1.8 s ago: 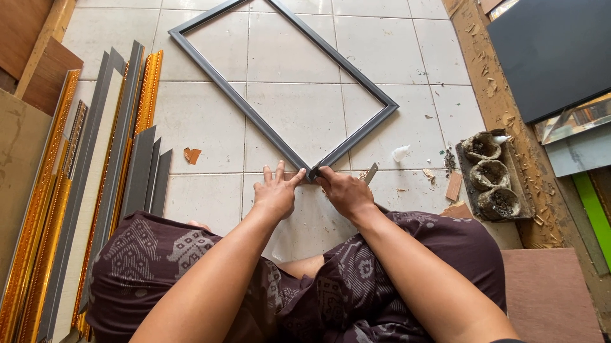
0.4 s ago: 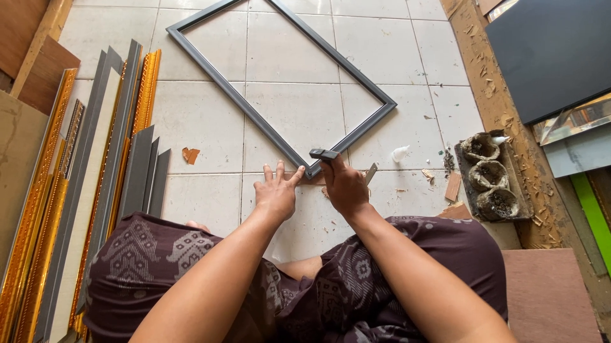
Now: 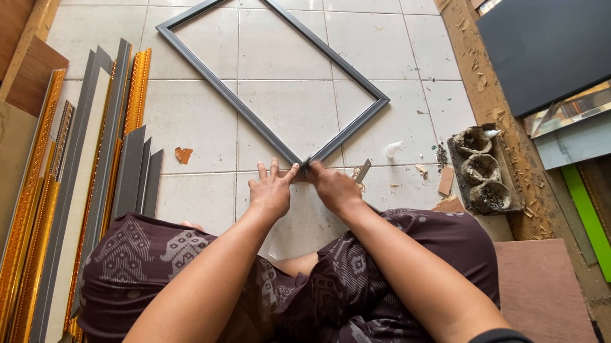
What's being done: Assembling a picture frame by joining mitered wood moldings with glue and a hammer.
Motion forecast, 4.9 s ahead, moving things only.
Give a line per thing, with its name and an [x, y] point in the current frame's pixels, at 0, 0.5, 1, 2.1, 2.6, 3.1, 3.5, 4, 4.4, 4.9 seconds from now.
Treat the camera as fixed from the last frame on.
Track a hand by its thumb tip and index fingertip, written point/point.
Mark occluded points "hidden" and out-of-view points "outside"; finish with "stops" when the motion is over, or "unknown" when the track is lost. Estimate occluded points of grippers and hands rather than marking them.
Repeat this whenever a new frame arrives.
dark gray rectangular picture frame: [274, 72] [273, 71] [273, 73] [275, 71] [273, 76] [290, 74] [291, 67] [299, 76] stops
small hammer with wooden handle: [331, 185] [329, 182] [333, 185] [329, 211] stops
left hand: [279, 192]/[295, 166] [279, 192]/[294, 166] [279, 192]/[294, 166] [294, 191]/[300, 183] [297, 186]/[295, 169] [238, 161]/[253, 150] [292, 144]/[275, 146] [291, 173]/[276, 164] [287, 188]/[295, 165] [286, 199]/[296, 167]
right hand: [310, 173]/[313, 176] [306, 169]/[313, 170] [309, 175]/[316, 174] [317, 191]/[322, 185] [324, 166]/[334, 160] [380, 133]/[376, 136] [315, 155]/[306, 160] [319, 185]/[315, 169] [318, 183]/[315, 172] [319, 176]/[317, 169]

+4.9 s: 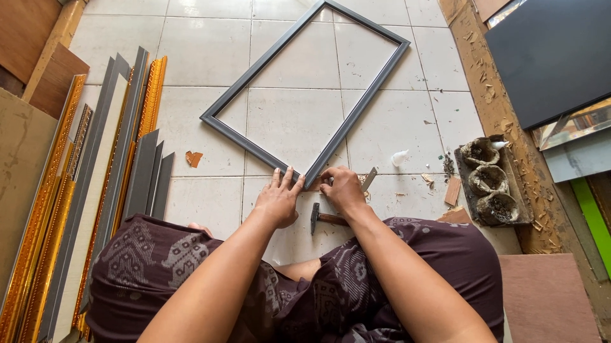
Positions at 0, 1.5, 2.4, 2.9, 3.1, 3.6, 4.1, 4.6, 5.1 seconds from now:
small hammer with wooden handle: [332, 219] [332, 219] [332, 219] [332, 219] [332, 219] [332, 219] [332, 219] [330, 189] [329, 187]
thin reddish plywood strip: [313, 186] [277, 207] stops
left hand: [290, 210]/[301, 179] [300, 187]/[299, 189] [284, 214]/[289, 186] [282, 215]/[297, 192] [283, 215]/[298, 192] [285, 218]/[299, 193] [285, 216]/[298, 191] [285, 214]/[300, 195] [292, 218]/[302, 193]
right hand: [323, 187]/[321, 180] [410, 188]/[408, 177] [323, 211]/[321, 208] [308, 180]/[308, 179] [303, 188]/[299, 184] [302, 187]/[300, 181] [316, 211]/[323, 203] [317, 189]/[321, 179] [316, 176]/[316, 177]

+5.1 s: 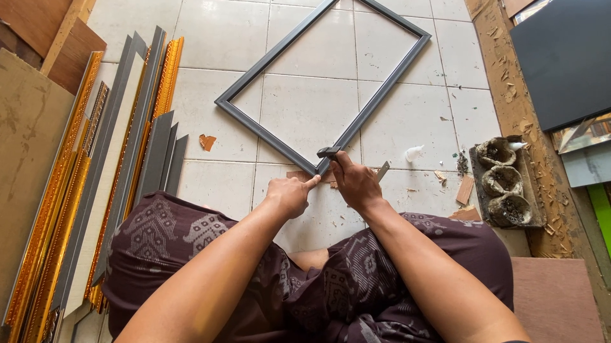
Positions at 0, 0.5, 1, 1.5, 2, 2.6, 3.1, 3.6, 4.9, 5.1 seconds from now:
small hammer with wooden handle: [346, 173] [344, 186] [343, 185] [346, 177] [344, 186] [345, 176] [361, 193] [348, 207] stops
left hand: [305, 202]/[317, 178] [306, 203]/[317, 178] [306, 204]/[317, 178] [307, 204]/[317, 179] [307, 203]/[317, 177] [306, 204]/[317, 177] [309, 191]/[309, 190] [318, 179]/[313, 180] [299, 199]/[315, 175] [297, 198]/[313, 173]
right hand: [335, 161]/[334, 162] [325, 174]/[330, 176] [323, 174]/[329, 177] [325, 163]/[333, 167] [326, 173]/[330, 177] [327, 164]/[332, 166] [358, 202]/[356, 196] [451, 163]/[453, 159] [395, 176]/[392, 169] [370, 172]/[365, 165]

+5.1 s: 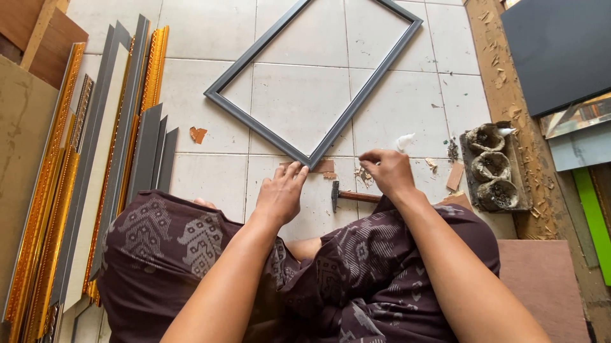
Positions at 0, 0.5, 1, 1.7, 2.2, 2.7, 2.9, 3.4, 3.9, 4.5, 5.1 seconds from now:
left hand: [289, 193]/[305, 167] [290, 187]/[301, 163] [290, 183]/[298, 158] stops
right hand: [363, 165]/[358, 158] [313, 162]/[301, 155] [314, 167]/[309, 147] [310, 166]/[308, 162] [310, 169]/[309, 166] [312, 173]/[306, 163] [313, 173]/[306, 167] [312, 161]/[310, 160] [312, 165]/[311, 162] [313, 166]/[310, 162] [330, 164]/[328, 162]

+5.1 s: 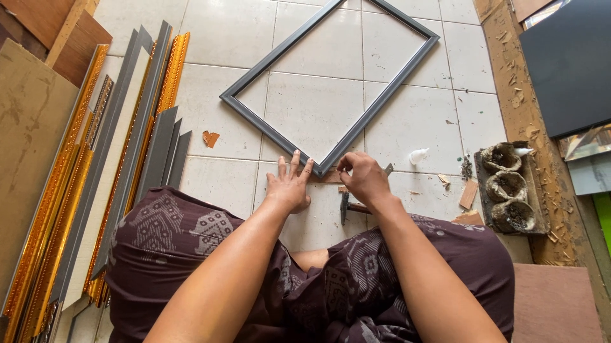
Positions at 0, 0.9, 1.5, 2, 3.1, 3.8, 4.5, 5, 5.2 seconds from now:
small hammer with wooden handle: [360, 209] [355, 178] [362, 174] [364, 176] [361, 178] [359, 178] [355, 179] [351, 183] [355, 169]
left hand: [305, 198]/[310, 162] [304, 199]/[308, 165] [308, 196]/[309, 162] [313, 175]/[315, 169] [315, 169]/[313, 167] [315, 168]/[314, 166] [297, 183]/[311, 161] stops
right hand: [340, 173]/[339, 170] [331, 163]/[330, 157] [347, 159]/[346, 151] [346, 167]/[348, 168] [345, 167]/[345, 169] [343, 167]/[344, 172] [333, 168]/[333, 163] [326, 170]/[326, 168] [333, 155]/[337, 149]

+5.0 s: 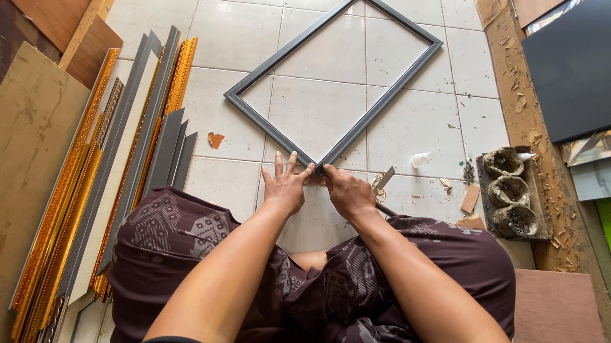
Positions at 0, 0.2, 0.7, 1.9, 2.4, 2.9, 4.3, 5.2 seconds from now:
dark gray rectangular picture frame: [334, 77] [335, 75] [336, 76] [335, 77] [334, 76] [337, 81] [291, 77] [287, 73]
small hammer with wooden handle: [350, 190] [355, 175] [349, 191] [349, 188] [351, 192] [344, 208] stops
left hand: [294, 188]/[310, 168] [295, 187]/[311, 167] [295, 187]/[312, 168] [297, 184]/[313, 169] [296, 186]/[312, 169] [319, 183]/[320, 153] [315, 125]/[297, 114] [302, 151]/[283, 142]
right hand: [326, 176]/[326, 174] [333, 160]/[337, 154] [325, 177]/[328, 175] [329, 172]/[331, 172] [327, 179]/[328, 177] [335, 181]/[342, 179] [378, 141]/[350, 140] [337, 176]/[338, 174]

